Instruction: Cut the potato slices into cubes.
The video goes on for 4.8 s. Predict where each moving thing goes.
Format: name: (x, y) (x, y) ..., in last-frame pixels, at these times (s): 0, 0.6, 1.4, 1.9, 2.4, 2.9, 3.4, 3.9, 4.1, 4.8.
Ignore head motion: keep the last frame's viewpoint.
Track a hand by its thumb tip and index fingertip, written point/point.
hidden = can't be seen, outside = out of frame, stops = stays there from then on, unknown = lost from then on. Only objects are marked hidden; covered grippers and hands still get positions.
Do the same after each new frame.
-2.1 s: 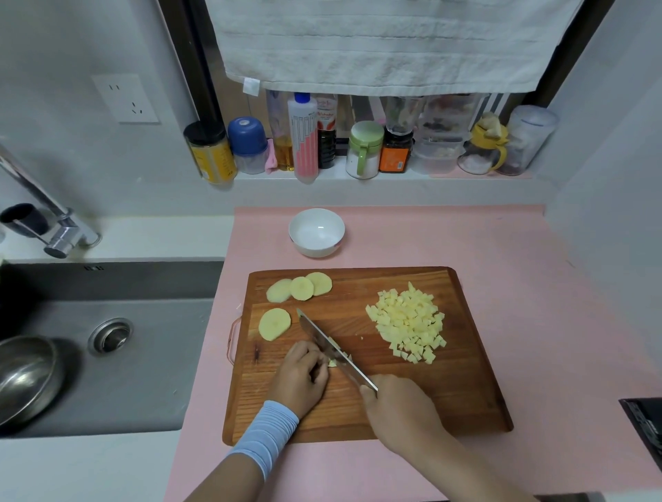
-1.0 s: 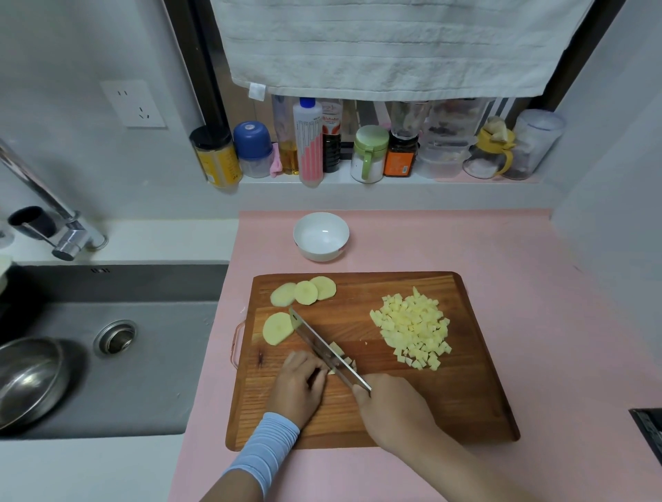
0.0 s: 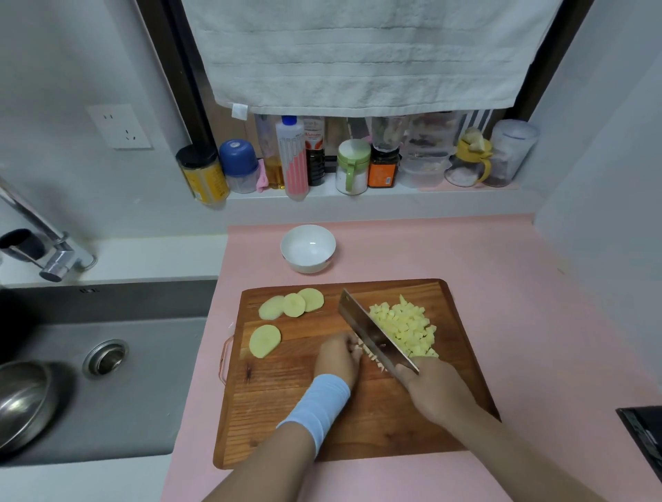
steel kitchen cleaver: (380, 340) (407, 315) (410, 357) (350, 339) (345, 347) (338, 354) (340, 370) (343, 359) (325, 348) (336, 368)
bunch of potato strips: (369, 352) (391, 357) hidden hidden hidden hidden hidden hidden hidden hidden
large potato slice: (265, 341) (265, 341) (265, 341) (268, 338) (307, 358) (332, 373) stops
left hand: (355, 349)/(355, 348) (371, 353)/(388, 343) (358, 308)/(372, 297) (262, 345)/(270, 329) (299, 364)/(298, 342) (335, 389)/(328, 384) (334, 387)/(333, 382) stops
right hand: (400, 362)/(405, 384) (425, 337)/(432, 360) (444, 360)/(423, 352) (378, 353)/(371, 358) (366, 367)/(363, 369) (358, 370)/(356, 384) (368, 384)/(364, 389) (369, 379)/(378, 402) (350, 369)/(355, 389) (361, 386)/(357, 392)

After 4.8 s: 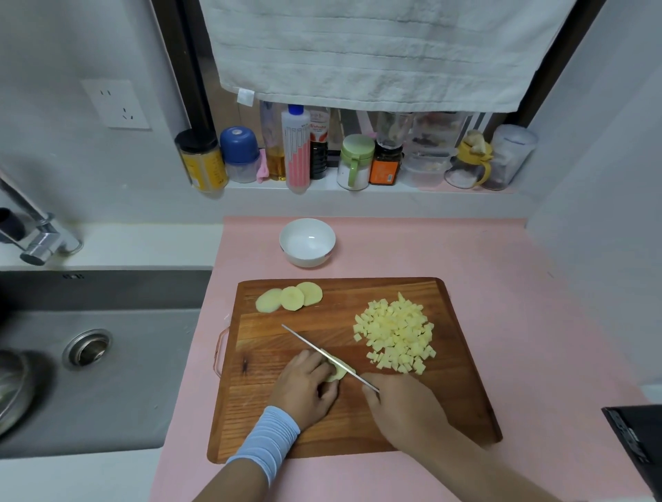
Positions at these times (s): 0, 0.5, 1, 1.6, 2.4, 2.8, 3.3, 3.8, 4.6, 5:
steel kitchen cleaver: (337, 362) (336, 356) (328, 357) (338, 369) (322, 359) (331, 368) (315, 351) (335, 379) (370, 344) (364, 319)
large potato slice: (333, 367) (335, 367) (330, 367) (332, 373) (327, 370) (327, 376) (327, 375) (324, 349) (321, 350) (326, 354)
left hand: (335, 381)/(332, 381) (334, 381)/(330, 378) (333, 381)/(328, 384) (332, 378)/(329, 383) (327, 378)/(325, 385) (327, 380)/(327, 383) (324, 381)/(327, 381) (281, 316)/(291, 318) (304, 318)/(310, 318) (334, 367)/(337, 328)
right hand: (363, 380)/(358, 387) (363, 377)/(373, 399) (355, 378)/(362, 399) (368, 391)/(381, 412) (348, 379)/(358, 403) (359, 389)/(371, 410) (338, 370)/(347, 390) (369, 380)/(348, 360) (398, 353)/(395, 350) (385, 340)/(381, 347)

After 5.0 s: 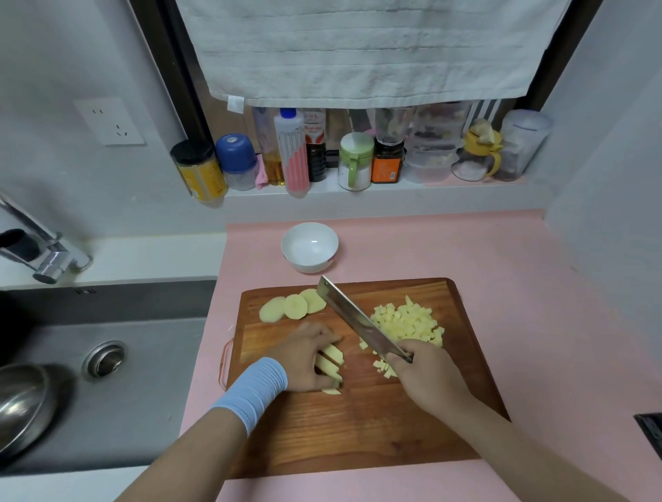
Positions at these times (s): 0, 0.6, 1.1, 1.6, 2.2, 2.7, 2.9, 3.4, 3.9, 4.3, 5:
steel kitchen cleaver: (367, 328) (352, 358) (343, 363) (338, 365) (334, 376) (324, 364) (329, 381) (320, 371) (320, 378) (330, 391) (324, 381)
large potato slice: (330, 364) (321, 376) (318, 379) (324, 373) (323, 374) (322, 375) (321, 374) (321, 373) (318, 376) stops
left hand: (338, 379)/(341, 337) (328, 392)/(313, 362) (301, 393)/(309, 374) (325, 400)/(325, 393) (325, 395)/(326, 392) (325, 395)/(324, 396) (325, 394)/(326, 393) (325, 393)/(326, 393) (322, 393)/(321, 397) stops
right hand: (389, 351)/(386, 358) (375, 382)/(375, 392) (369, 385)/(372, 402) (367, 384)/(366, 394) (364, 398)/(365, 416) (353, 384)/(354, 401) (359, 400)/(359, 409) (349, 395)/(352, 414) (350, 397)/(354, 414) (362, 414)/(372, 442) (356, 405)/(368, 428)

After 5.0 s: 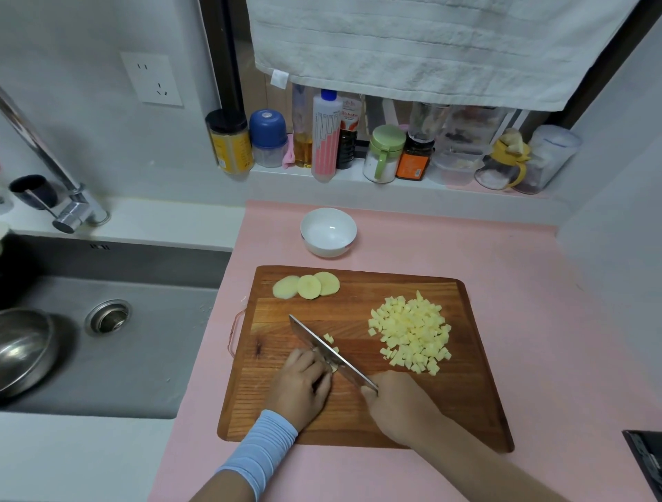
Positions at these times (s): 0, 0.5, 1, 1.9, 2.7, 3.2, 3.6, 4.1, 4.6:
steel kitchen cleaver: (336, 358) (332, 353) (339, 369) (323, 354) (346, 353) (355, 359) (366, 334) (364, 336) (430, 320)
large potato slice: (328, 355) (326, 357) (324, 353) (323, 360) (329, 350) (329, 350) (328, 349) (342, 351) (385, 329)
left hand: (330, 371)/(328, 374) (327, 374)/(325, 377) (324, 376)/(326, 377) (319, 378)/(319, 377) (276, 309)/(294, 312) (306, 315)/(331, 315) (307, 352)/(309, 331) (346, 384)/(318, 345) (385, 336)/(380, 327)
right hand: (365, 384)/(376, 406) (358, 376)/(365, 394) (368, 393)/(380, 418) (349, 375)/(361, 399) (376, 361)/(363, 337) (381, 364)/(366, 348) (390, 352)/(384, 357) (387, 361)/(380, 367) (447, 350)/(445, 367)

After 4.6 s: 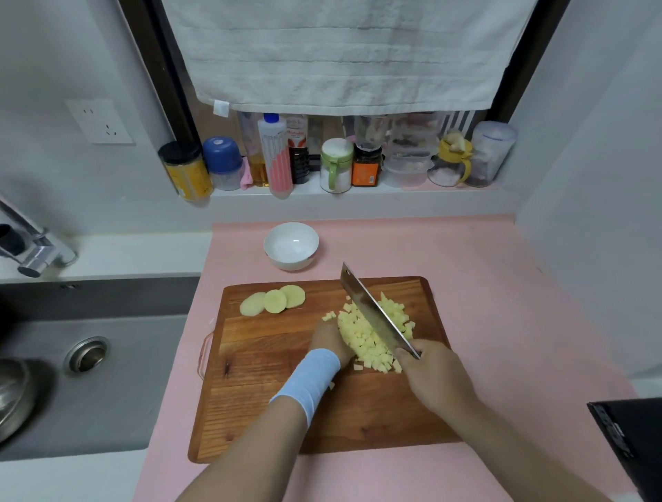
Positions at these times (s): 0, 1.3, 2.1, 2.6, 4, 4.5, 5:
steel kitchen cleaver: (382, 320) (354, 302) (303, 328) (312, 345) (304, 348) (316, 365) (296, 348)
small round potato slice: (274, 301) (279, 295) (292, 351) (297, 359) stops
left hand: (349, 341)/(345, 333) (276, 302)/(278, 282) (286, 366)/(299, 339) (299, 375)/(298, 371) (301, 368)/(302, 370) stops
right hand: (400, 346)/(399, 363) (368, 327)/(379, 345) (316, 351)/(315, 356) (332, 361)/(327, 369) (329, 365)/(328, 382) (343, 382)/(343, 400) (320, 368)/(324, 385)

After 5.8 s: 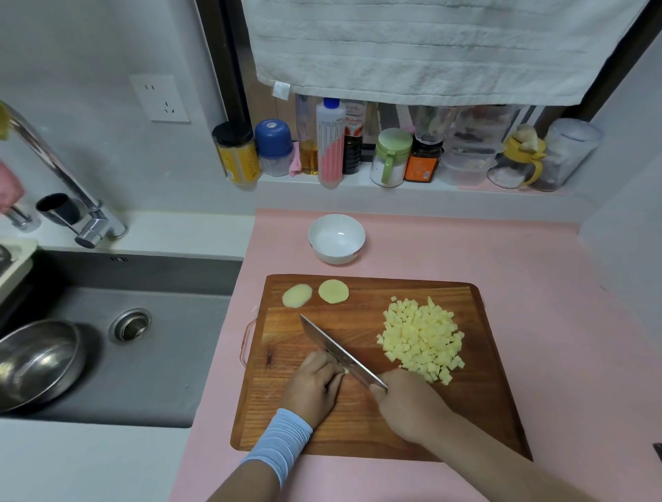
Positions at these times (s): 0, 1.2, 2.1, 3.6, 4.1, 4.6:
steel kitchen cleaver: (346, 359) (344, 364) (348, 362) (397, 304) (395, 319) (367, 343)
small round potato slice: (341, 365) (339, 368) (350, 357) (373, 326) (336, 354) (335, 360)
left hand: (342, 371)/(342, 373) (337, 369)/(336, 373) (269, 301)/(277, 298) (375, 324)/(369, 322) (339, 336)/(342, 339) (346, 369)/(333, 352)
right hand: (372, 381)/(379, 404) (372, 388)/(382, 412) (377, 368)/(368, 355) (415, 333)/(418, 361) (411, 348)/(414, 374) (386, 369)/(386, 388)

